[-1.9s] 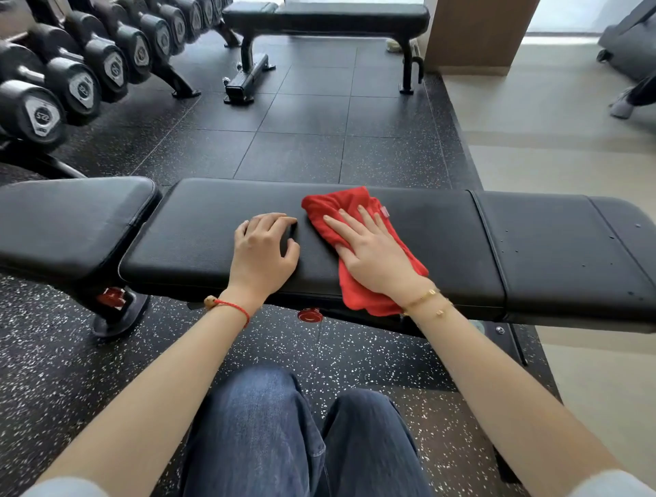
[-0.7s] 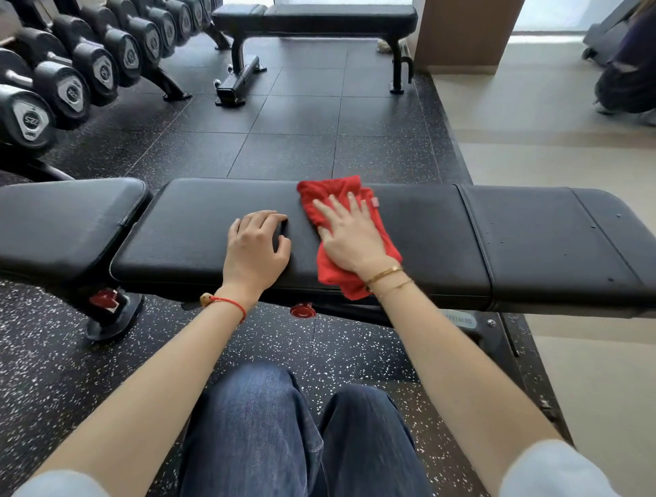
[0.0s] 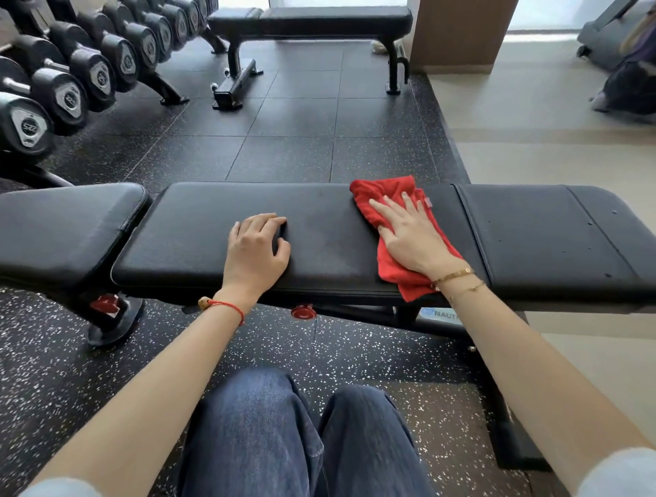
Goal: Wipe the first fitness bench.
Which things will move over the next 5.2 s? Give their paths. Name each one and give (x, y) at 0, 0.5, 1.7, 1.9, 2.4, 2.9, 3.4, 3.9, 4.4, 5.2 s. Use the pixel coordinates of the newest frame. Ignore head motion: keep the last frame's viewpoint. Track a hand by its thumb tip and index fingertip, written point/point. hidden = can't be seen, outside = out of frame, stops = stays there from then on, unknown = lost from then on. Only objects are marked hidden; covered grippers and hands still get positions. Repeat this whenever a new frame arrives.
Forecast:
red cleaning cloth: (406, 236) (495, 238) (526, 248) (523, 246) (521, 247) (524, 247) (525, 234) (556, 254) (524, 231) (616, 241)
left hand: (280, 239)/(281, 222) (371, 233)/(369, 209) (396, 244)/(391, 220) (395, 244)/(391, 219) (405, 240)/(399, 220) (454, 237)/(440, 215) (449, 239)/(438, 221) (447, 242)/(441, 225) stops
right hand: (382, 224)/(373, 196) (473, 220)/(474, 195) (503, 231)/(504, 204) (500, 230)/(499, 203) (501, 231)/(499, 203) (504, 230)/(504, 202) (502, 223)/(488, 196) (532, 254)/(511, 226) (503, 226)/(486, 200) (594, 231)/(583, 201)

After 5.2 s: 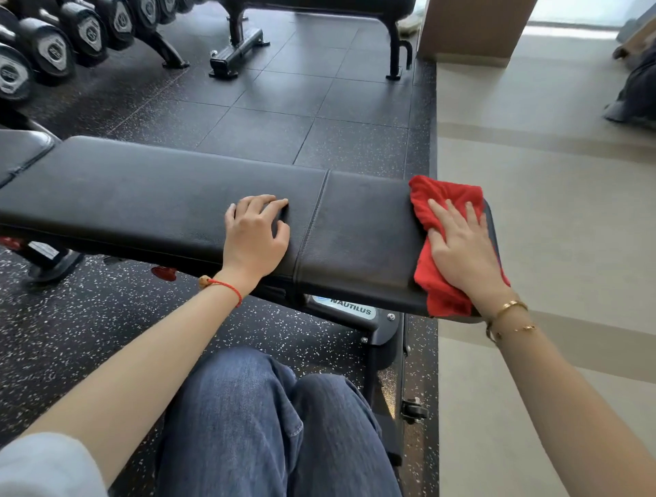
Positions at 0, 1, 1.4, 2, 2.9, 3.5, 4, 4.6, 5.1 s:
red cleaning cloth: (455, 244) (396, 242) (453, 222) (433, 213) (446, 248) (415, 224) (403, 215) (393, 214) (411, 212)
right hand: (434, 230)/(434, 198) (368, 234)/(358, 202) (431, 205)/(432, 178) (411, 199)/(410, 174) (420, 235)/(415, 202) (384, 214)/(381, 186) (373, 203)/(378, 175) (363, 201)/(362, 173) (387, 201)/(388, 173)

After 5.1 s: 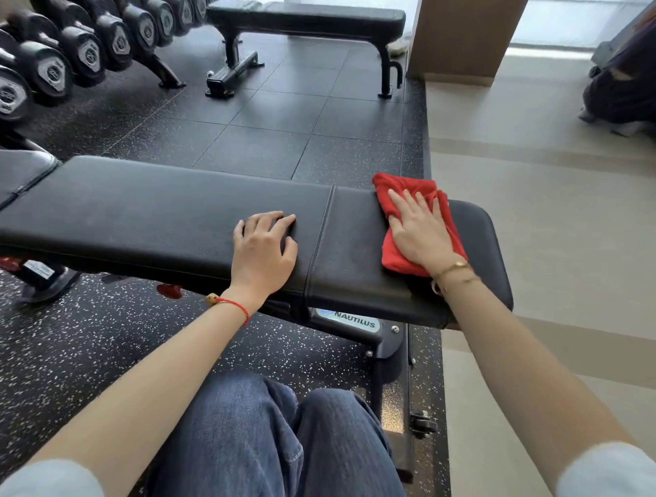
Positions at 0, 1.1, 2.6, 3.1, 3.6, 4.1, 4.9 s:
red cleaning cloth: (416, 225) (464, 250) (384, 219) (390, 224) (441, 255) (465, 257) (416, 260)
right hand: (393, 215)/(392, 189) (437, 237)/(434, 207) (353, 207)/(350, 183) (365, 214)/(362, 188) (415, 245)/(411, 214) (437, 247)/(436, 214) (391, 250)/(381, 218)

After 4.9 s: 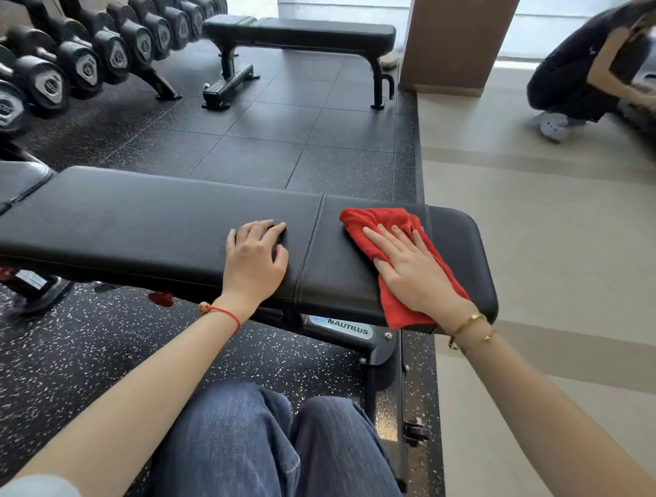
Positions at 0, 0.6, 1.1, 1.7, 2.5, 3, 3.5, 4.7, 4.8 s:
red cleaning cloth: (403, 265) (361, 259) (339, 234) (294, 225) (303, 238) (320, 223) (322, 243) (312, 231) (313, 231)
left hand: (278, 246)/(280, 226) (276, 246)/(280, 226) (272, 244)/(272, 224) (218, 235)/(217, 218) (216, 236)/(217, 221) (216, 238)/(216, 221) (216, 237)/(216, 220) (239, 246)/(244, 227) (237, 243)/(242, 225)
right hand: (379, 256)/(368, 225) (333, 252)/(322, 223) (307, 227)/(299, 201) (260, 222)/(252, 197) (267, 238)/(257, 210) (292, 217)/(287, 192) (291, 240)/(280, 212) (320, 218)/(332, 210) (316, 214)/(327, 208)

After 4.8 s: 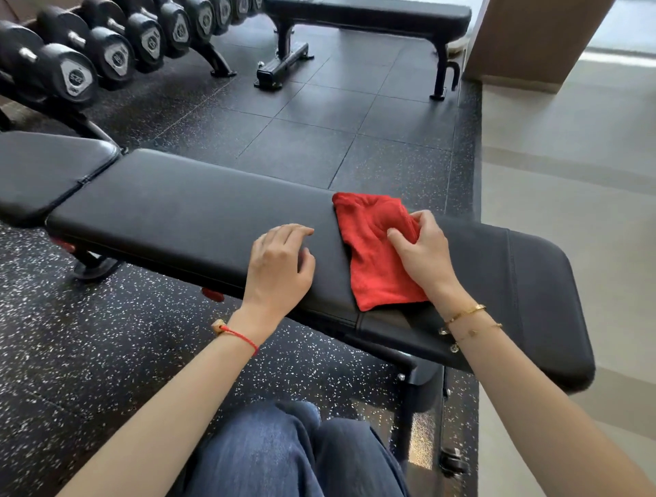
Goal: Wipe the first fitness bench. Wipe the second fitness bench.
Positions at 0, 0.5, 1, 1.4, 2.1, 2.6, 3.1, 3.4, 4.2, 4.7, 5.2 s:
red cleaning cloth: (381, 249) (403, 141) hidden hidden hidden outside outside outside outside outside outside
left hand: (301, 253)/(308, 235) (253, 101)/(260, 93) unknown
right hand: (389, 231)/(401, 225) (408, 99)/(429, 90) unknown

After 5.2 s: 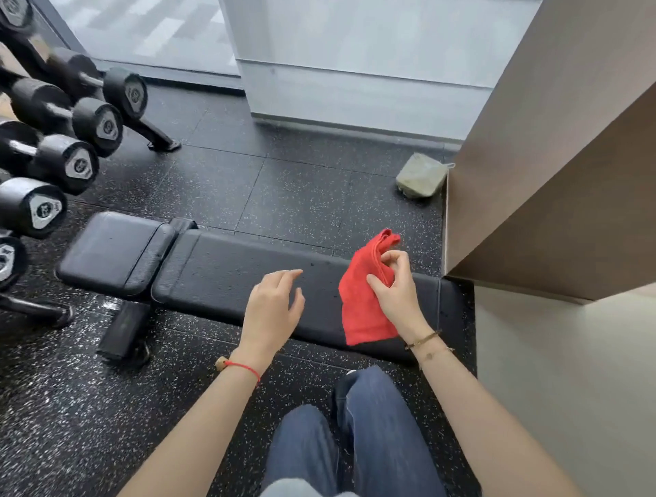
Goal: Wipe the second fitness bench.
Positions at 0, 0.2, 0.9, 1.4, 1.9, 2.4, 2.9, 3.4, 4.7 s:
red cleaning cloth: (370, 290) (360, 283) (373, 297) (380, 298) (395, 302) (421, 309) (435, 310) (429, 302) (426, 325)
left hand: (297, 294)/(297, 274) (313, 293)/(314, 278) (314, 302)/(313, 289) stops
right hand: (370, 279)/(380, 263) (363, 277)/(371, 259) (351, 292)/(354, 270) (357, 290)/(358, 271) (373, 292)/(376, 274) (403, 300)/(409, 282) (416, 299)/(423, 281) (410, 289)/(416, 272) (408, 314)/(414, 295)

